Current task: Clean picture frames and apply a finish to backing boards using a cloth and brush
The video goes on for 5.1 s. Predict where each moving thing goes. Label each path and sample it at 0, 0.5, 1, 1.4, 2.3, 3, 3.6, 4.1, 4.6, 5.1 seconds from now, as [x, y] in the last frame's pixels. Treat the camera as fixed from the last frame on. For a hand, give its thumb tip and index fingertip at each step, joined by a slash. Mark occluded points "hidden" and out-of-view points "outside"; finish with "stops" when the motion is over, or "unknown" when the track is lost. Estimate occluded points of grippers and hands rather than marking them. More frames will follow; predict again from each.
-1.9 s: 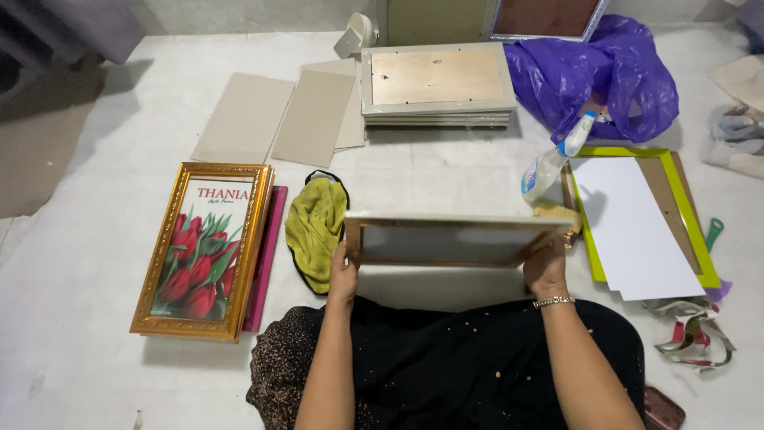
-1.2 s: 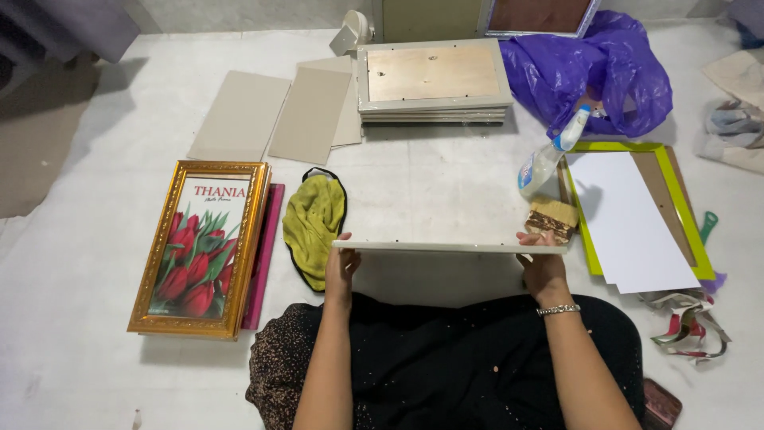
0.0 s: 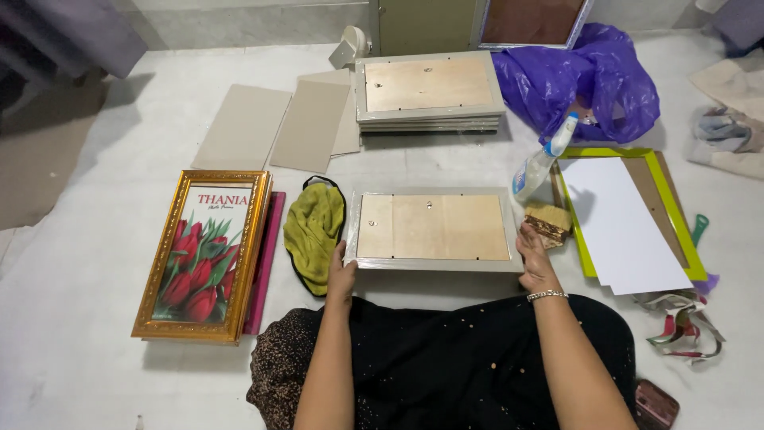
wide paintbrush with green-tipped handle: [543, 229] [543, 229] [543, 229] [543, 229] [543, 221] [539, 230] [520, 199] [498, 216] [435, 243] [410, 225]
left hand: [355, 261]/[342, 239] [359, 273]/[348, 253] [362, 272]/[346, 252] [367, 275]/[350, 254] [362, 258]/[349, 253] [363, 256]/[352, 254] [364, 256]/[353, 255] [360, 256]/[352, 257] [336, 244]/[351, 253] [322, 247]/[344, 255]
right hand: [515, 238]/[521, 222] [505, 253]/[513, 236] [507, 261]/[506, 250] [491, 260]/[498, 245] [520, 250]/[526, 246] [527, 221]/[529, 216] [506, 180]/[517, 194] [500, 212]/[487, 194] [426, 254]/[421, 246] [402, 231]/[399, 228]

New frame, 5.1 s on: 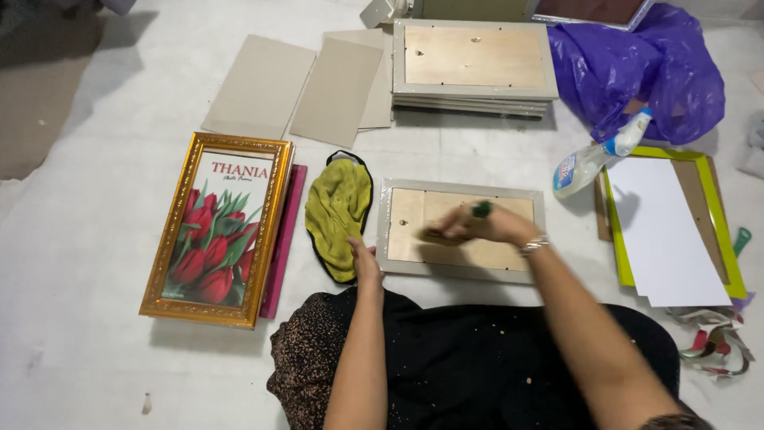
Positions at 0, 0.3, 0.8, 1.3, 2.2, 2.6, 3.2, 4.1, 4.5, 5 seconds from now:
wide paintbrush with green-tipped handle: [454, 228] [529, 253] [397, 207] [424, 175] [527, 200] [442, 201] [567, 222] [561, 243] [409, 250] [586, 250]
right hand: [447, 235]/[442, 230] [514, 265]/[514, 255] [382, 206]/[384, 199] [415, 170]/[418, 165] [523, 185]/[530, 185] [436, 192]/[443, 189] [550, 216]/[561, 223] [552, 240]/[560, 237] [400, 245]/[402, 240] [564, 250]/[569, 248]

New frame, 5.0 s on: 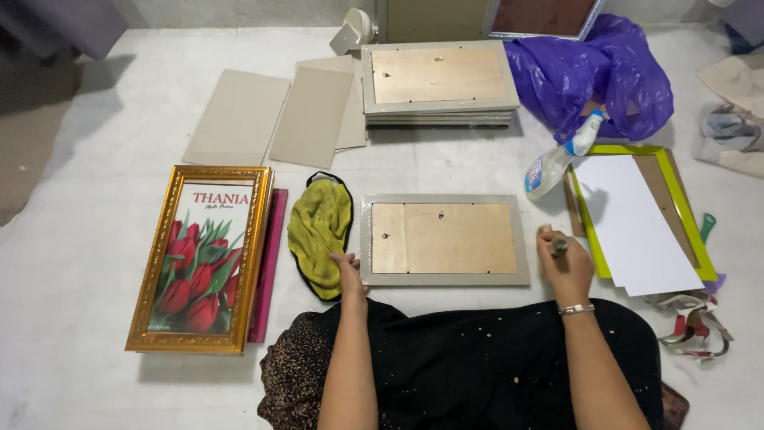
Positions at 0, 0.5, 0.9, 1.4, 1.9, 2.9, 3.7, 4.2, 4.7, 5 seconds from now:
wide paintbrush with green-tipped handle: [554, 244] [535, 247] [447, 244] [381, 208] [415, 172] [490, 182] [507, 217] [556, 203] [554, 225] [556, 230]
left hand: [331, 252]/[354, 254] [330, 252]/[355, 253] [331, 252]/[355, 254] [331, 250]/[354, 251] [331, 251]/[355, 252] [330, 251]/[353, 254] [332, 249]/[354, 252] [329, 250]/[353, 253] [329, 251]/[353, 255] [350, 249]/[353, 255]
right hand: [533, 245]/[539, 243] [528, 239]/[532, 239] [447, 240]/[447, 237] [379, 215]/[377, 210] [410, 179]/[407, 175] [477, 182]/[479, 180] [527, 204]/[526, 200] [537, 206]/[541, 204] [546, 222]/[545, 221] [536, 228]/[541, 231]

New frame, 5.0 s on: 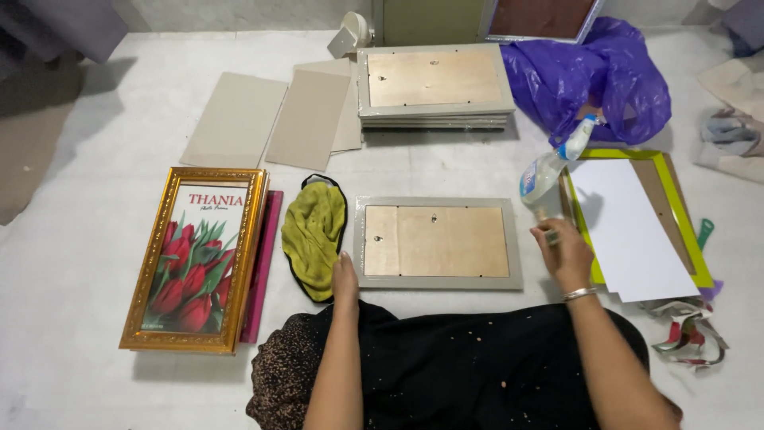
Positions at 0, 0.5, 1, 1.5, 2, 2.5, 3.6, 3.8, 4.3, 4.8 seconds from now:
wide paintbrush with green-tipped handle: [548, 232] [457, 270] [516, 254] [394, 257] [474, 249] [427, 229] [516, 175] [462, 184] [376, 209] [372, 173]
left hand: [345, 251]/[349, 256] [484, 289]/[457, 248] [527, 254]/[520, 243] [391, 262]/[397, 251] [471, 256]/[471, 239] [435, 239]/[430, 224] [516, 183]/[516, 170] [468, 189]/[461, 180] [385, 219]/[376, 217] [376, 184]/[373, 175]
right hand: [527, 229]/[533, 232] [457, 294]/[455, 258] [558, 252]/[555, 245] [548, 253]/[542, 248] [545, 253]/[540, 249] stops

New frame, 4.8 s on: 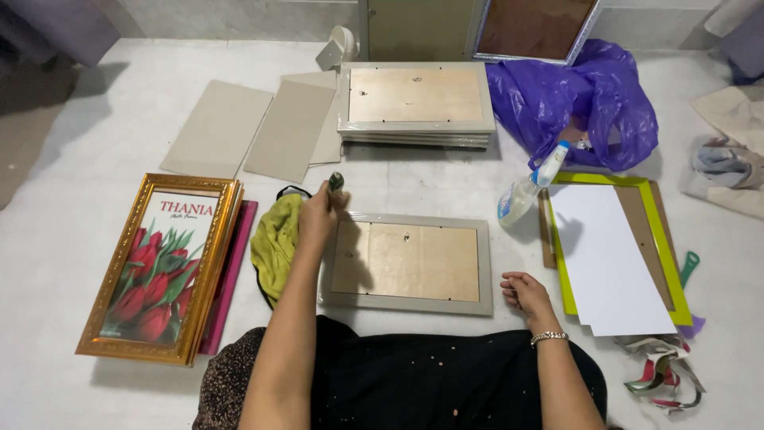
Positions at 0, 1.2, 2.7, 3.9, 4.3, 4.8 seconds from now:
wide paintbrush with green-tipped handle: [337, 193] [334, 222] [318, 263] [392, 266] [501, 262] [531, 264]
left hand: [340, 204]/[338, 195] [356, 215]/[341, 211] [333, 258]/[323, 254] [411, 281]/[412, 282] [482, 310]/[496, 300] [324, 281]/[321, 268]
right hand: [511, 281]/[505, 276] [508, 280]/[502, 275] [510, 283]/[503, 278] [495, 283]/[488, 280] [514, 270]/[507, 272] [529, 265]/[533, 273]

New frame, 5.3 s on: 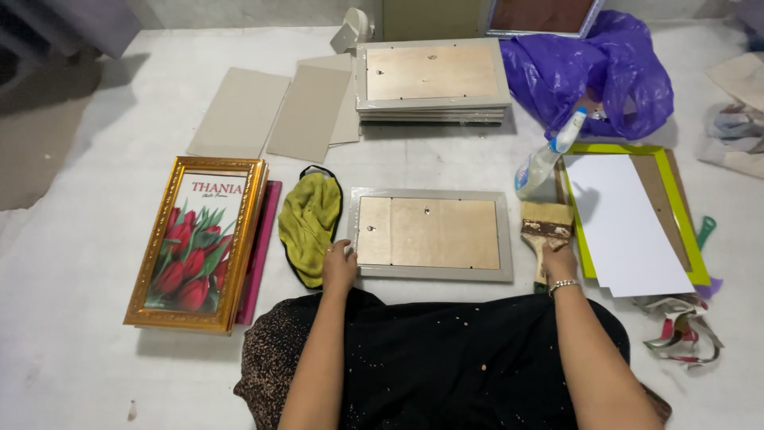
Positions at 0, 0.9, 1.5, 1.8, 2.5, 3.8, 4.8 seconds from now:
wooden backing board: [427, 233] [427, 233] [424, 233] [423, 233] [424, 231] [420, 194] [429, 232]
left hand: [356, 256]/[350, 243] [361, 253]/[356, 232] [370, 233]/[361, 234] [367, 231]/[361, 232] [361, 232]/[363, 234] [379, 221]/[372, 219] [358, 245]/[356, 236]
right hand: [542, 245]/[552, 249] [493, 244]/[493, 233] [492, 236]/[492, 228] [492, 233]/[494, 226] [494, 235]/[497, 227] [491, 218]/[491, 214] [510, 243]/[501, 243]

